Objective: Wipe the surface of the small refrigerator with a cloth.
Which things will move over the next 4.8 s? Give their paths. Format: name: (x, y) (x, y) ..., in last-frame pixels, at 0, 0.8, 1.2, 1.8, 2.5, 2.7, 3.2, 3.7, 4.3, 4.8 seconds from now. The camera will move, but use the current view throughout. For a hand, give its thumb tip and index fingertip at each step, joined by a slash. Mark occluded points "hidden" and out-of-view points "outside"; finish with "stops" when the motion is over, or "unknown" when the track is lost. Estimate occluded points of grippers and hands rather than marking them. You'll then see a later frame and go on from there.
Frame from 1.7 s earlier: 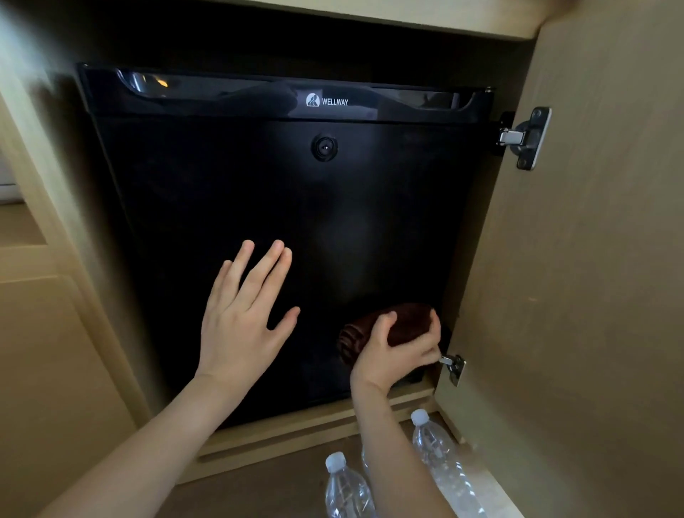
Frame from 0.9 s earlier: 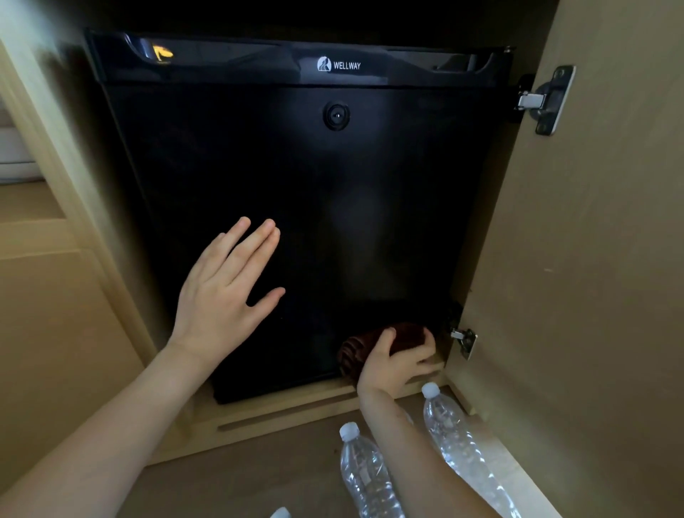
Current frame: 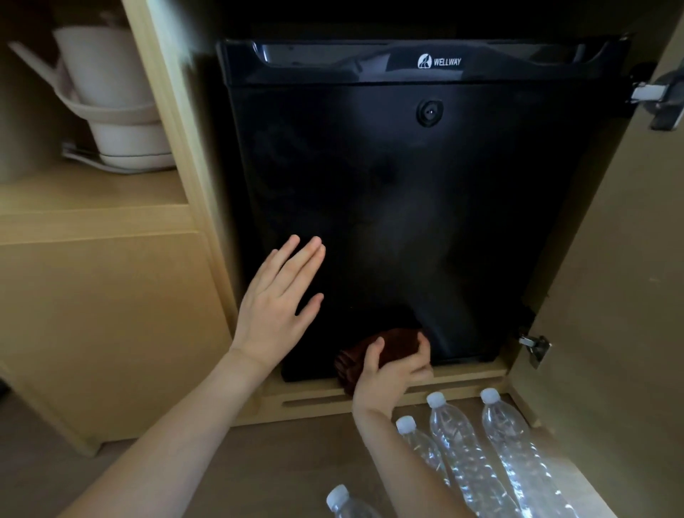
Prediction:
dark brown cloth: (376, 357) (341, 349) (338, 348) (328, 358) (328, 342) (320, 307) (319, 372) (295, 374) (284, 375) (295, 346)
left hand: (315, 288)/(315, 243) (295, 270)/(295, 227) (291, 277)/(292, 231) (273, 261)/(257, 212) (273, 261)/(250, 209) (272, 261)/(250, 208) (273, 268)/(250, 211) stops
right hand: (375, 339)/(417, 333) (336, 332)/(377, 317) (333, 327)/(371, 312) (323, 339)/(358, 327) (313, 332)/(338, 307) (306, 297)/(335, 270) (307, 359)/(335, 337) (286, 364)/(318, 345) (264, 362)/(306, 349) (284, 332)/(319, 321)

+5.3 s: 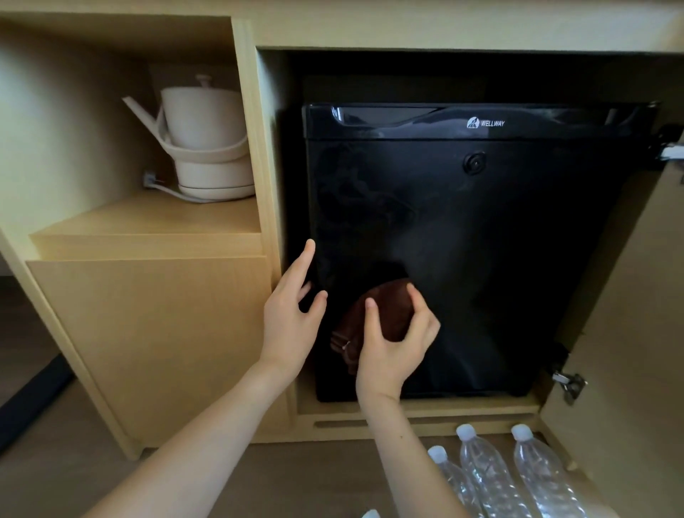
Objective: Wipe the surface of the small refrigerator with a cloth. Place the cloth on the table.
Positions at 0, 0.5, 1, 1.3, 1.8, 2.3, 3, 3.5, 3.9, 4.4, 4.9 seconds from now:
dark brown cloth: (376, 318) (392, 308) (401, 371) (411, 269) (423, 302) (417, 342) (435, 392) (445, 366) (430, 405) (457, 470) hidden
left hand: (323, 293)/(309, 241) (323, 293)/(309, 240) (325, 294)/(313, 241) (346, 277)/(331, 224) (358, 268)/(337, 212) (359, 267)/(339, 211) (366, 275)/(357, 228) (366, 282)/(355, 237) (358, 327)/(358, 295) (359, 461)/(356, 425) unknown
right hand: (369, 303)/(406, 286) (383, 289)/(418, 275) (399, 349)/(424, 344) (407, 247)/(445, 234) (419, 279)/(454, 268) (427, 317)/(456, 315) (450, 367)/(472, 370) (459, 343)/(486, 345) (441, 378)/(463, 374) (432, 454)/(456, 409) unknown

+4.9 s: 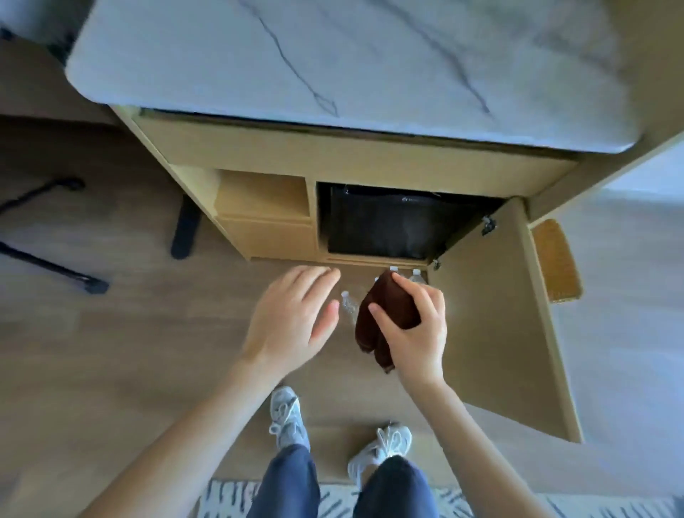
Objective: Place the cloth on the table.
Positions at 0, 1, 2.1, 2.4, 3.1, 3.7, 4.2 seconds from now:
dark brown cloth: (387, 315) (147, 196) outside outside outside outside outside
left hand: (331, 300)/(333, 276) outside outside outside outside outside outside
right hand: (372, 310)/(393, 278) (120, 133)/outside outside outside outside outside outside

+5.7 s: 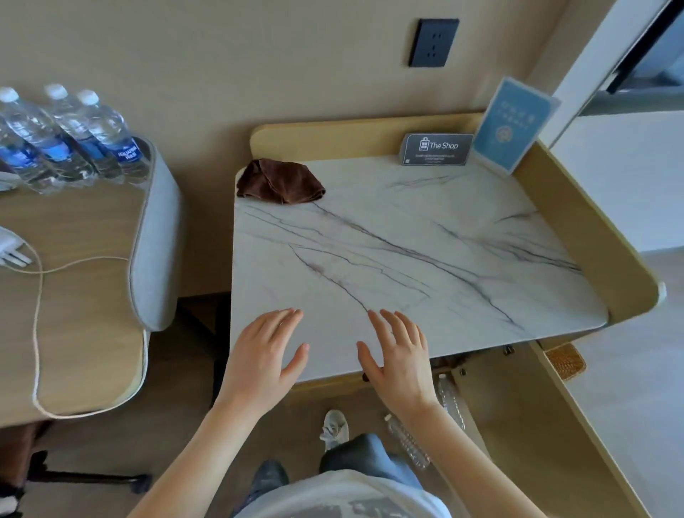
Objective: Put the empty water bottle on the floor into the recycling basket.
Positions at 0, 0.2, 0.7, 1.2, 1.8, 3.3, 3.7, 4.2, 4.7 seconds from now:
empty clear plastic bottle: hidden hidden (408, 447) (408, 447) (408, 447) (411, 447) (410, 445) (405, 443) (430, 461)
empty clear plastic bottle: hidden hidden (424, 427) (424, 427) (424, 427) (424, 427) (421, 427) (421, 430) (461, 445)
left hand: (311, 340)/(301, 318) (301, 407)/(297, 371) outside outside outside (412, 444)/(401, 439) (415, 446)/(403, 443) (411, 447)/(400, 442) (437, 472)/(420, 459)
right hand: (362, 342)/(373, 315) (372, 417)/(386, 384) outside outside outside (422, 442)/(430, 426) (419, 445)/(427, 430) (418, 445)/(426, 441) (458, 474)/(466, 454)

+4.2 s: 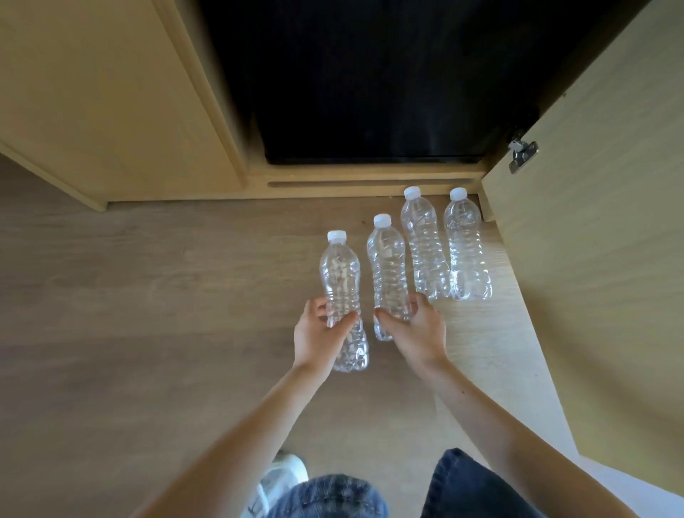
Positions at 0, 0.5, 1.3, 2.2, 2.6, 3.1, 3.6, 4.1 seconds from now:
empty clear plastic bottle: (344, 302) (346, 210) hidden hidden hidden hidden hidden hidden
empty clear plastic bottle: (389, 278) (642, 137) hidden hidden hidden hidden hidden hidden
left hand: (356, 314)/(333, 302) (393, 306)/(281, 221) unknown
right hand: (375, 311)/(398, 309) (592, 353)/(621, 254) unknown

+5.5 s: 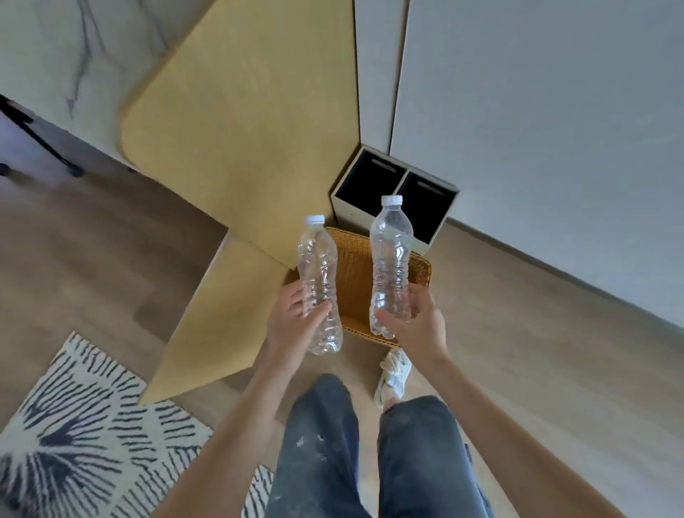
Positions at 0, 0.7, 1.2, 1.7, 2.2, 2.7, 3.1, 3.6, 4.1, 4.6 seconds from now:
empty clear plastic bottle: (320, 285) (329, 269) (335, 274) (323, 292) (323, 292) (323, 292) (323, 292) (323, 292) hidden hidden
empty clear plastic bottle: (390, 267) (351, 274) (349, 279) (340, 287) (340, 287) (340, 287) (340, 287) (340, 287) (340, 287) hidden
left hand: (333, 300)/(308, 281) (335, 281)/(326, 272) (338, 284)/(332, 277) (338, 277)/(330, 260) (329, 212)/(327, 203) (269, 228)/(275, 174) (240, 250)/(222, 200) outside outside outside
right hand: (373, 309)/(401, 284) (343, 292)/(359, 287) (340, 295)/(359, 291) (347, 281)/(359, 276) (354, 227)/(367, 213) (342, 224)/(382, 178) (326, 226)/(343, 178) (21, 484)/(24, 403) outside outside

